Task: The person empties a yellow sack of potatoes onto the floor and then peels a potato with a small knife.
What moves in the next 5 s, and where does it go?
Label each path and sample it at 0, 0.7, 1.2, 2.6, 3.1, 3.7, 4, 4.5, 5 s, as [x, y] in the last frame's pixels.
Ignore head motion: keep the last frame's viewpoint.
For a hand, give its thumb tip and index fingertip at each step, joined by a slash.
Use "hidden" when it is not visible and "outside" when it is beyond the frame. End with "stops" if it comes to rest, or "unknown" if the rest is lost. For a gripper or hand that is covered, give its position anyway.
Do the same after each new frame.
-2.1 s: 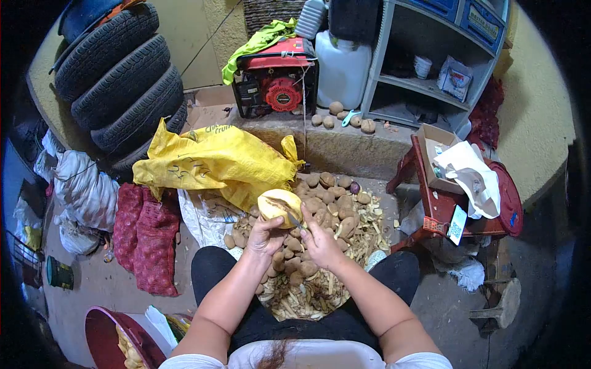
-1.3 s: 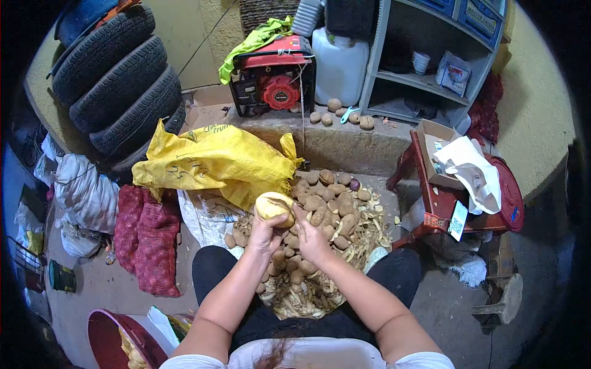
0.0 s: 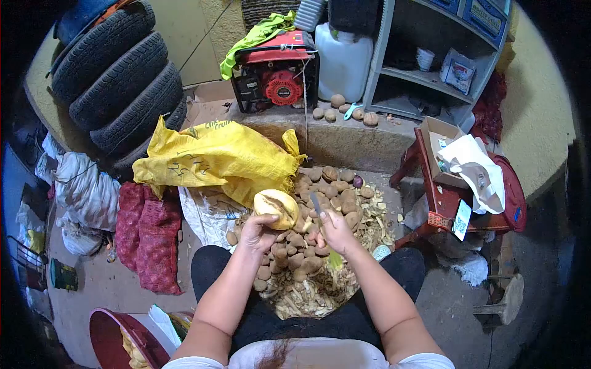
large peeled potato: [276, 208] [285, 209] [284, 209] [284, 212] [291, 211] [291, 212] [290, 212] [293, 217] [294, 216]
small knife with yellow-green handle: [320, 212] [307, 217] [304, 220] [317, 221] [304, 224] [302, 218] [302, 216] [322, 220] [312, 216]
left hand: [276, 217]/[277, 199] [287, 216]/[286, 198] [287, 217]/[284, 198] [288, 219]/[283, 199] [297, 229]/[293, 200] [301, 231]/[291, 200] [302, 228]/[290, 201] [293, 228]/[292, 204] [300, 226]/[296, 204]
right hand: [321, 215]/[312, 215] [311, 225]/[314, 225] [306, 226]/[308, 227] [313, 225]/[311, 217] [308, 229]/[314, 200] [308, 227]/[304, 204] [305, 227]/[302, 208] [323, 213]/[322, 218] [316, 222]/[318, 221]

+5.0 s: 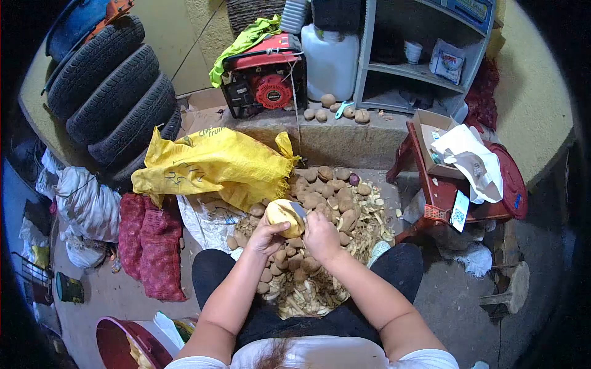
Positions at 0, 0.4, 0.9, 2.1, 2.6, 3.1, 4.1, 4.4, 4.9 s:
large peeled potato: [284, 217] [281, 216] [279, 215] [284, 218] [280, 218] [278, 219] [280, 223] [278, 219] [270, 211]
small knife with yellow-green handle: [303, 216] [298, 221] [298, 222] [306, 217] [295, 225] [290, 230] [292, 236] [295, 237] [299, 225]
left hand: [290, 226]/[287, 205] [288, 225]/[285, 205] [285, 220]/[280, 201] [263, 204]/[281, 202] [260, 201]/[276, 200] [261, 201]/[273, 202] [267, 208]/[276, 206] [264, 207]/[274, 205] [267, 215]/[266, 196]
right hand: [307, 222]/[310, 220] [303, 226]/[305, 225] [299, 224]/[304, 234] [305, 216]/[303, 217] [299, 231]/[305, 230] [294, 235]/[299, 235] [290, 240]/[292, 246] [291, 235]/[291, 245] [299, 232]/[303, 229]

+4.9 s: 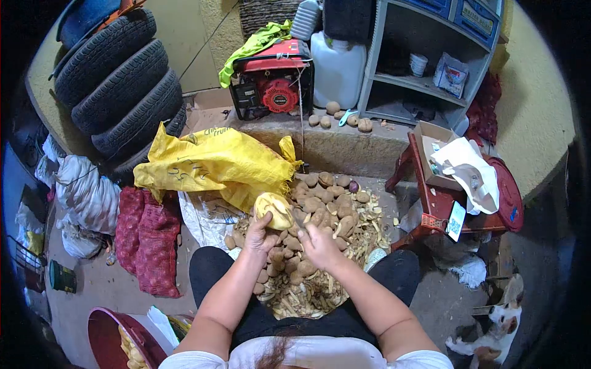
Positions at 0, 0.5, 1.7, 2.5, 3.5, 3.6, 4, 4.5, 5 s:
small knife with yellow-green handle: [301, 226] [296, 228] [291, 224] [289, 228] [295, 226] [295, 225] [292, 221] [295, 219] [309, 217]
left hand: [271, 214]/[271, 196] [274, 220]/[275, 197] [279, 210]/[269, 201] [280, 210]/[267, 202] [284, 225]/[275, 196] [288, 225]/[274, 196] [286, 213]/[274, 200] [282, 209]/[278, 202] [269, 208]/[275, 199]
right hand: [301, 232]/[305, 230] [295, 236]/[300, 210] [290, 233]/[292, 218] [290, 232]/[288, 221] [296, 234]/[298, 210] [296, 234]/[298, 209] [296, 231]/[295, 210] [299, 225]/[299, 211] [311, 219]/[311, 221]

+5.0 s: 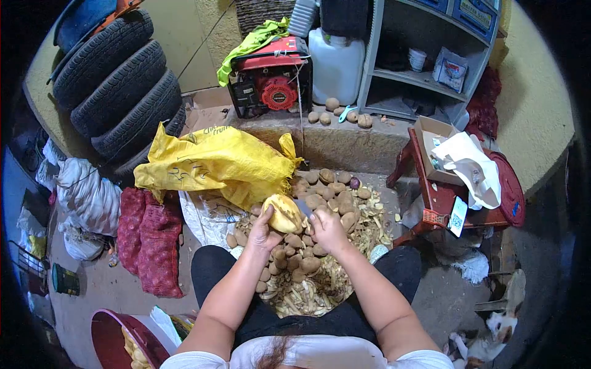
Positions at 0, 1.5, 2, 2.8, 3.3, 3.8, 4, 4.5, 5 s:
small knife with yellow-green handle: [309, 214] [292, 227] [312, 212] [294, 220] [303, 236] [318, 216] [314, 219] [319, 213] [304, 230]
left hand: [269, 205]/[275, 197] [273, 205]/[275, 201] [275, 208]/[280, 208] [275, 205]/[281, 204] [282, 208]/[283, 205] [267, 204]/[284, 205] [264, 203]/[284, 203] [268, 203]/[281, 205] [272, 205]/[287, 206]
right hand: [312, 216]/[312, 218] [294, 230]/[298, 235] [317, 221]/[319, 223] [300, 231]/[295, 212] [299, 229]/[295, 212] [315, 215]/[315, 214] [304, 222]/[308, 218] [313, 218]/[318, 208] [304, 235]/[304, 213]

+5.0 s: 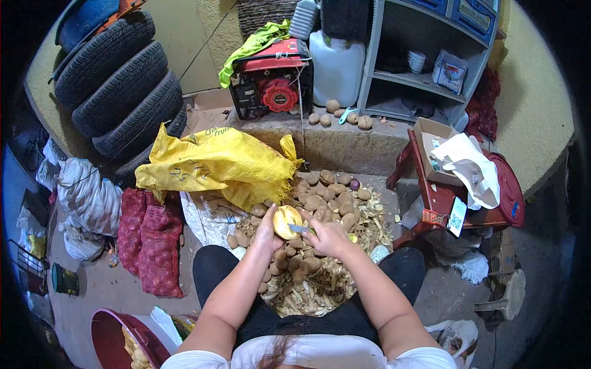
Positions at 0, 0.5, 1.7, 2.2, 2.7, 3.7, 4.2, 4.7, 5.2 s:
large peeled potato: [287, 222] [291, 225] [301, 213] [300, 219] [298, 215] [292, 217] [292, 215] [291, 217] [290, 220]
small knife with yellow-green handle: [306, 230] [314, 214] [327, 234] [332, 208] [311, 219] [310, 222] [314, 213] [311, 216] [310, 220]
left hand: [273, 205]/[288, 206] [274, 204]/[292, 209] [291, 212]/[294, 209] [299, 226]/[298, 207] [302, 228]/[294, 204] [298, 223]/[285, 207] [296, 225]/[287, 203] stops
right hand: [306, 234]/[306, 212] [316, 216]/[316, 220] [322, 203]/[309, 218] [323, 207]/[328, 203] [311, 229]/[317, 202] [310, 226]/[314, 212] [317, 215]/[321, 219] [313, 219]/[318, 222] [311, 222]/[315, 226]

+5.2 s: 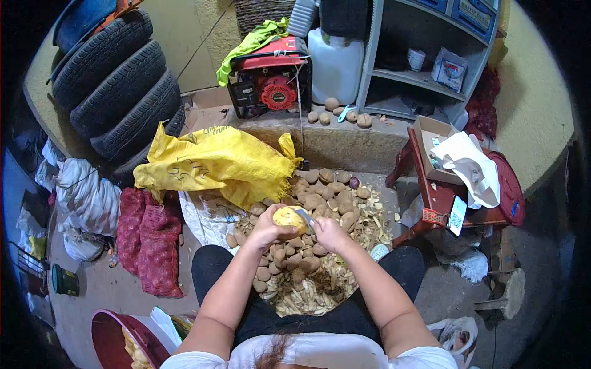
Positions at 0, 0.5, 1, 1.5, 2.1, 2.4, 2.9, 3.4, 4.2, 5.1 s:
small knife with yellow-green handle: [309, 220] [338, 223] [300, 222] [302, 218] [311, 216] [310, 216] [308, 219] [316, 218] [304, 222] [322, 237]
left hand: [296, 229]/[288, 208] [288, 227]/[284, 208] [297, 233]/[286, 206] [299, 235]/[287, 209] [299, 238]/[290, 210] stops
right hand: [310, 222]/[314, 226] [332, 205]/[327, 208] [305, 227]/[305, 205] [304, 223]/[302, 207] [314, 218]/[319, 219] [312, 220]/[317, 221] [312, 222]/[317, 224] [318, 220]/[322, 218] [309, 227]/[303, 215] [315, 220]/[309, 215]

